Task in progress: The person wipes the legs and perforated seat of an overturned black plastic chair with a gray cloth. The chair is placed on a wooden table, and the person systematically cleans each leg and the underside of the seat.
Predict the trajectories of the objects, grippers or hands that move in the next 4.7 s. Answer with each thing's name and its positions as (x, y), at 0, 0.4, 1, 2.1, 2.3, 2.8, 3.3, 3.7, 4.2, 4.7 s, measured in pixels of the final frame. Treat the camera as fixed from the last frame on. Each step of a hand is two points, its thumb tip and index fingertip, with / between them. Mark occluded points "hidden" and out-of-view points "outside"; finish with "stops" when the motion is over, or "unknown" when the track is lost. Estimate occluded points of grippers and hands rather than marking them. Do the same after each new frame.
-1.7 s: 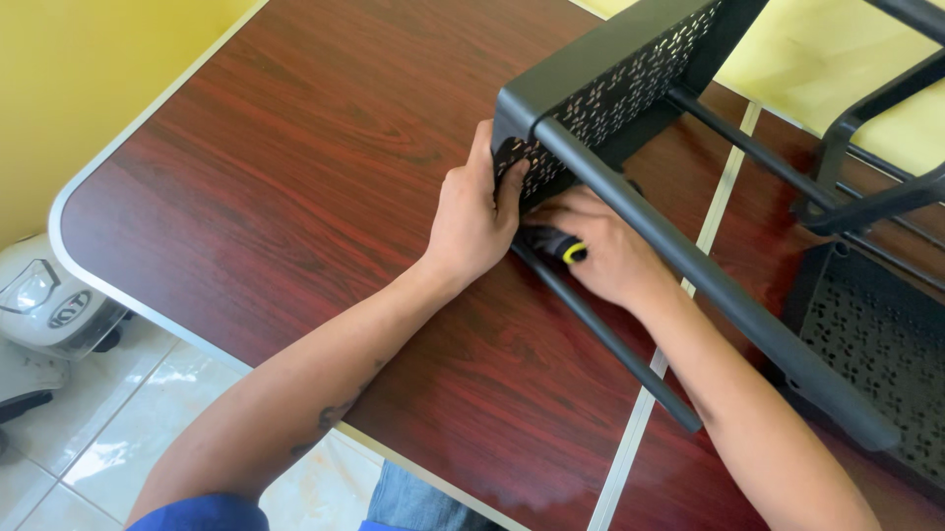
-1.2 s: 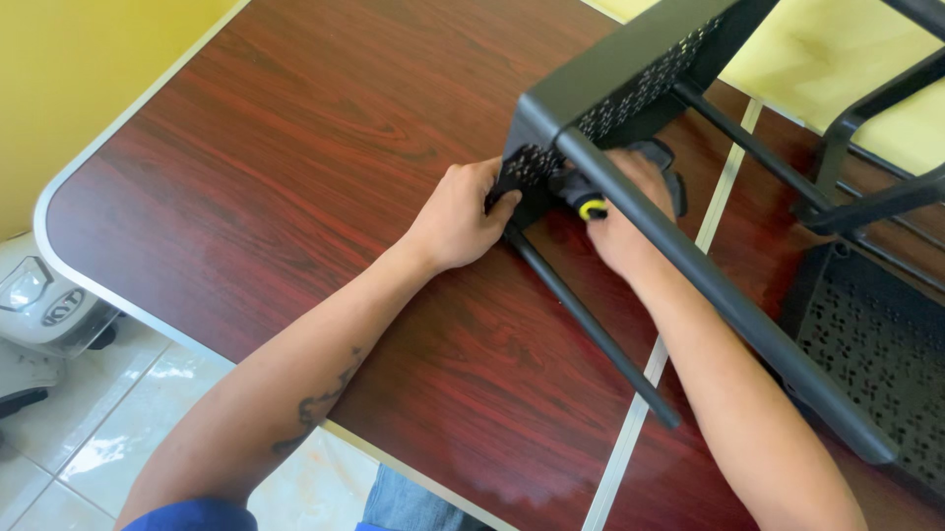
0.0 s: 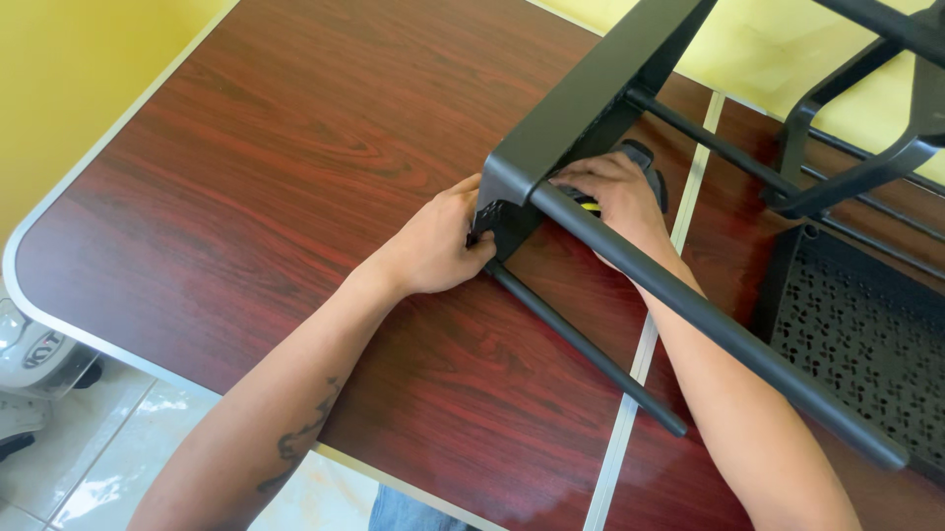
black perforated plastic chair with four legs: (588, 125) (575, 129) (562, 142) (565, 125) (571, 126) (571, 128) (572, 120) stops
gray cloth with yellow trim: (613, 180) (542, 244) (561, 225) (582, 185) (613, 155) (621, 135) (605, 153) (615, 127) (588, 174) (604, 147)
left hand: (485, 240)/(500, 217) (476, 244)/(499, 215) (473, 248)/(471, 226) (547, 315)/(523, 296) (560, 303)/(534, 261) (581, 273)/(552, 226) (581, 270)/(551, 203) (577, 273)/(551, 202) (572, 275)/(550, 202) (569, 270)/(551, 205)
right hand: (557, 198)/(552, 180) (533, 271)/(498, 245) (540, 254)/(514, 231) (555, 228)/(532, 206) (592, 183)/(570, 153) (612, 151)/(595, 123) (600, 186)/(578, 149) (613, 130)/(600, 109) (597, 197)/(566, 163) (604, 170)/(585, 132)

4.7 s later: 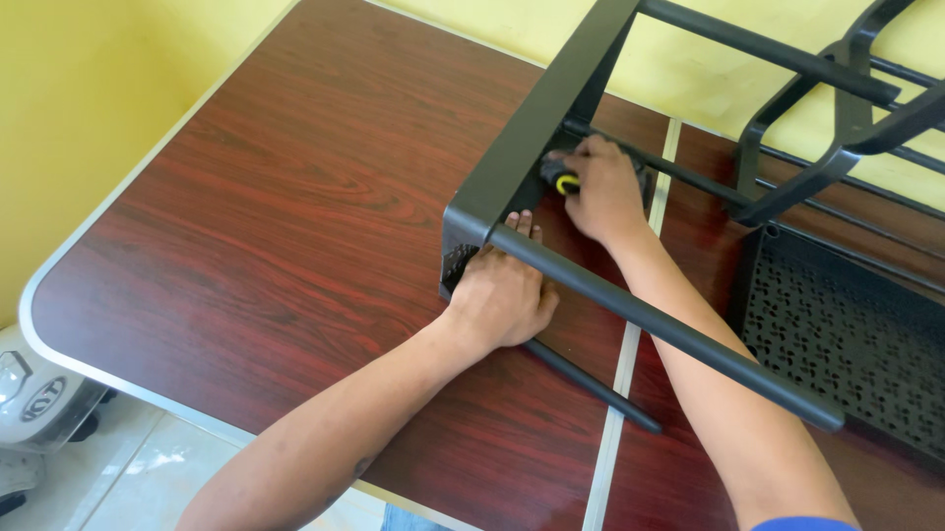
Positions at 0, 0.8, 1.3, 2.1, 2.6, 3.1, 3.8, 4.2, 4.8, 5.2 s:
black perforated plastic chair with four legs: (539, 145) (538, 176) (506, 140) (484, 112) (544, 94) (542, 99) (583, 116) (576, 108) stops
gray cloth with yellow trim: (573, 173) (608, 324) (591, 320) (643, 308) (609, 307) (616, 351) (586, 231) (543, 268) (535, 265) (558, 209)
left hand: (548, 284)/(528, 226) (461, 310)/(418, 262) (436, 235)/(421, 237) (360, 28)/(357, 25) (469, 71)/(486, 16) (486, 222)/(470, 153) (505, 280)/(486, 214) (504, 286)/(492, 220) (499, 287)/(486, 222) (494, 278)/(479, 217)
right hand: (575, 194)/(555, 161) (607, 338)/(585, 302) (598, 337)/(574, 305) (631, 309)/(631, 273) (615, 321)/(608, 296) (603, 351)/(600, 323) (594, 245)/(579, 214) (532, 276)/(513, 256) (530, 273)/(512, 260) (570, 231)/(546, 197)

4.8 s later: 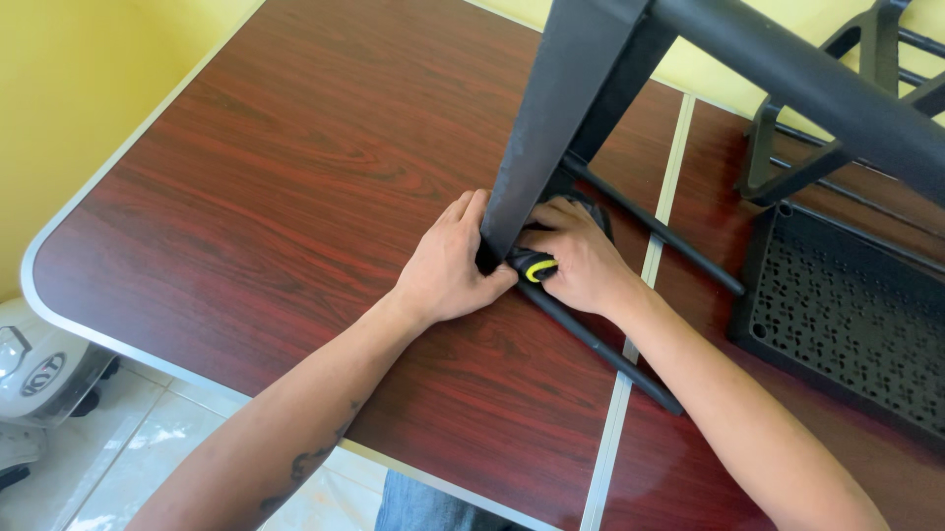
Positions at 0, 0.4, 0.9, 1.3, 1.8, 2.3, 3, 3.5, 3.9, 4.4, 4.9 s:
black perforated plastic chair with four legs: (591, 81) (591, 87) (593, 85) (596, 89) (598, 85) (594, 89) (633, 72) (647, 94) (618, 103) (620, 135) (623, 168)
gray cloth with yellow trim: (543, 251) (568, 195) (560, 213) (570, 204) (581, 191) (586, 190) (557, 225) (558, 235) (546, 249) (593, 219) (548, 243)
left hand: (508, 270)/(496, 204) (502, 262)/(489, 200) (502, 262)/(484, 209) (500, 262)/(484, 206) (502, 262)/(482, 209) (501, 263)/(479, 208) (509, 229)/(479, 186) (499, 266)/(491, 194) (515, 275)/(515, 220) (481, 243)/(472, 226) (473, 212)/(455, 186)
right hand: (537, 259)/(521, 245) (579, 217)/(556, 182) (569, 232)/(541, 204) (573, 227)/(563, 187) (590, 212)/(586, 171) (592, 222)/(581, 181) (566, 241)/(552, 212) (551, 243)/(538, 219) (540, 252)/(521, 227) (598, 231)/(570, 196) (539, 261)/(522, 236)

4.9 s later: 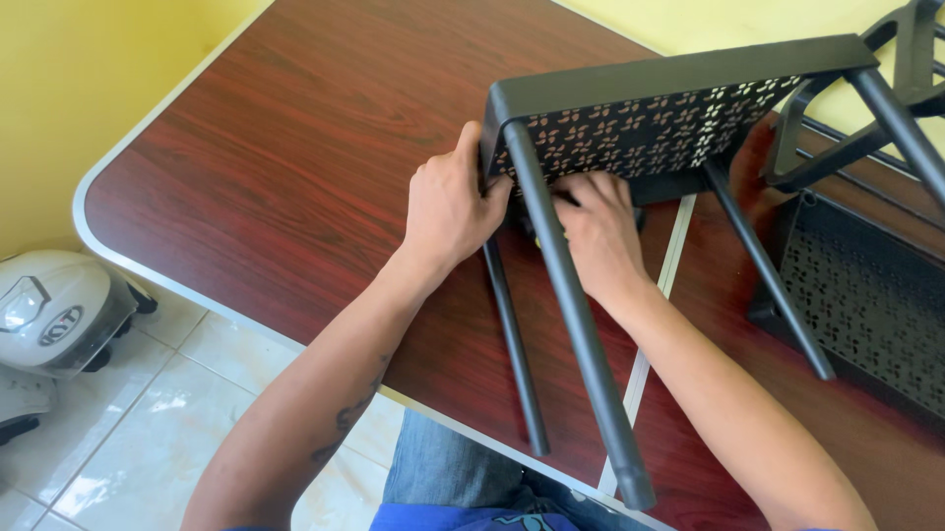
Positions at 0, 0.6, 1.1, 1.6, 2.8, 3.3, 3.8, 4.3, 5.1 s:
black perforated plastic chair with four legs: (650, 133) (680, 166) (681, 170) stops
gray cloth with yellow trim: (569, 211) (557, 232) (557, 237) (575, 236) (561, 240) (564, 240) (580, 240) (580, 241) (632, 244)
left hand: (498, 174)/(482, 147) (502, 196)/(507, 165) (506, 199)/(510, 164) (507, 195)/(510, 166) (519, 217)/(519, 167) (518, 221)/(519, 167) (516, 217)/(516, 167) (513, 217)/(517, 169) (523, 209)/(489, 184)
right hand: (558, 229)/(543, 202) (563, 230)/(552, 213) (558, 224)/(551, 216) (583, 234)/(567, 211) (578, 235)/(555, 213) (570, 230)/(564, 213) (587, 243)/(570, 217) (591, 245)/(574, 216) (633, 260)/(619, 218)

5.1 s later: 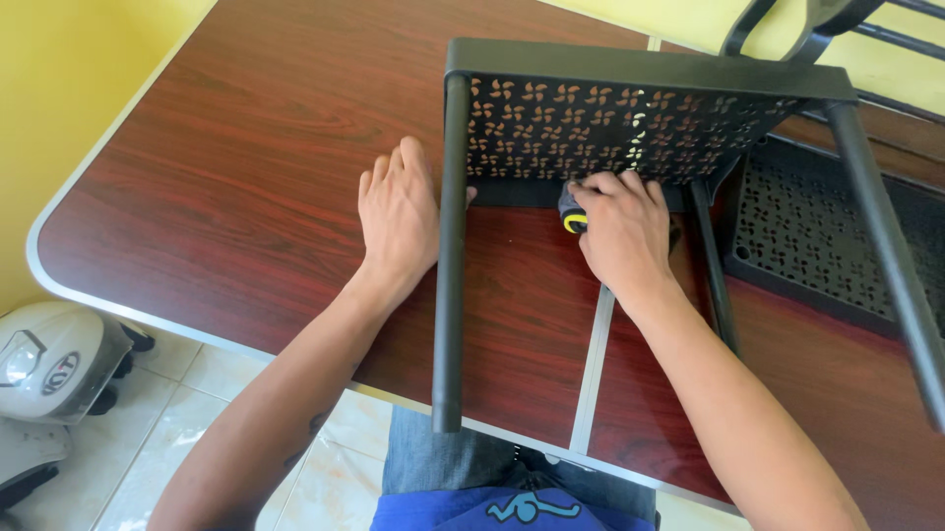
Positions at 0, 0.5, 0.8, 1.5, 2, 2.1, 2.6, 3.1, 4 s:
black perforated plastic chair with four legs: (613, 133) (614, 131) (607, 133) (621, 132) (597, 152) (597, 151) (611, 140) stops
gray cloth with yellow trim: (582, 209) (595, 211) (643, 206) (659, 207) (660, 206) (657, 206) (695, 151) (648, 169) (675, 139)
left hand: (466, 191)/(428, 172) (550, 239)/(557, 189) (553, 241)/(561, 191) (569, 247)/(576, 187) (583, 250)/(610, 197) (581, 251)/(609, 199) (587, 241)/(620, 198) (577, 226)/(610, 161) (579, 233)/(595, 196)
right hand: (586, 225)/(565, 185) (617, 230)/(590, 193) (658, 228)/(643, 194) (674, 221)/(662, 189) (674, 224)/(670, 193) (673, 223)/(667, 197) (684, 156)/(689, 132) (652, 179)/(648, 154) (657, 137)/(669, 127)

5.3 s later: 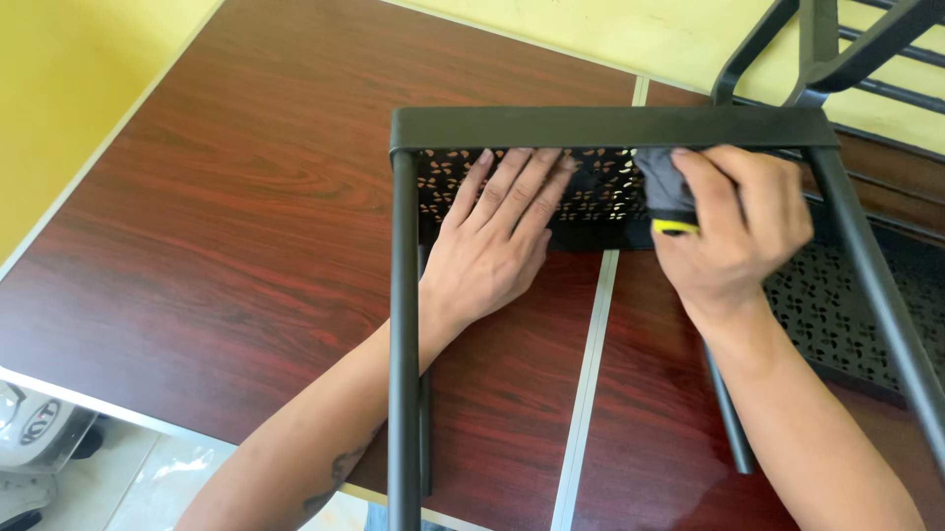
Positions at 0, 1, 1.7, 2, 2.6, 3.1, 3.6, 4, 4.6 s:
black perforated plastic chair with four legs: (598, 177) (581, 161) (589, 153) (596, 152) (564, 139) (569, 140) (562, 145) (567, 136) (581, 130)
gray cloth with yellow trim: (672, 189) (609, 174) (468, 174) (482, 145) (543, 141) (492, 156) (455, 200) (464, 177) (511, 184)
left hand: (537, 232)/(568, 168) (415, 182)/(351, 120) (411, 167)/(404, 93) (421, 175)/(412, 84) (396, 168)/(382, 77) (396, 170)/(372, 71) (393, 169)/(364, 73) (396, 187)/(367, 78) (409, 211)/(380, 97)
right hand: (664, 158)/(678, 154) (607, 166)/(609, 160) (453, 154)/(457, 143) (445, 163)/(446, 146) (529, 123)/(538, 115) (475, 142)/(485, 134) (441, 202)/(440, 188) (462, 180)/(455, 173) (470, 205)/(460, 197)

